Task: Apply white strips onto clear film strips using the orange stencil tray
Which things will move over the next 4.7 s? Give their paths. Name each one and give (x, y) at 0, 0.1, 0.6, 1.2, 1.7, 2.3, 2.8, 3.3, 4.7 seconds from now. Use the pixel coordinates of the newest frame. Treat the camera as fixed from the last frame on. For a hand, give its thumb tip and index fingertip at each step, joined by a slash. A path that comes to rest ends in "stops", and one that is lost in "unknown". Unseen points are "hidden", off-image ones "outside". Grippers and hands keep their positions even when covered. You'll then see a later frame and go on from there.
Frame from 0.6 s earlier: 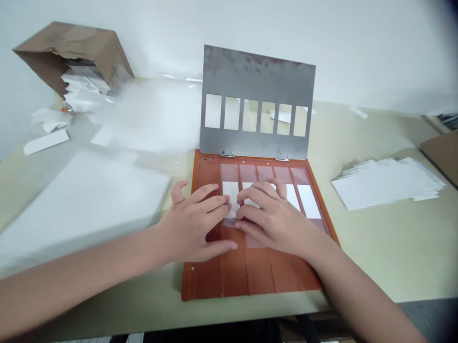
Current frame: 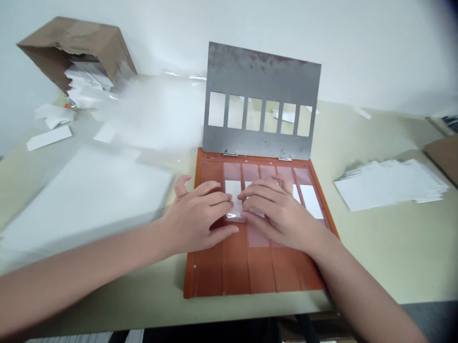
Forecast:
left hand: (238, 222)/(230, 212) (237, 222)/(230, 211) (233, 218)/(232, 208) (245, 259)/(247, 223) (245, 262)/(243, 219) stops
right hand: (246, 209)/(247, 213) (246, 206)/(245, 207) (244, 197)/(241, 198) (244, 196)/(239, 198) stops

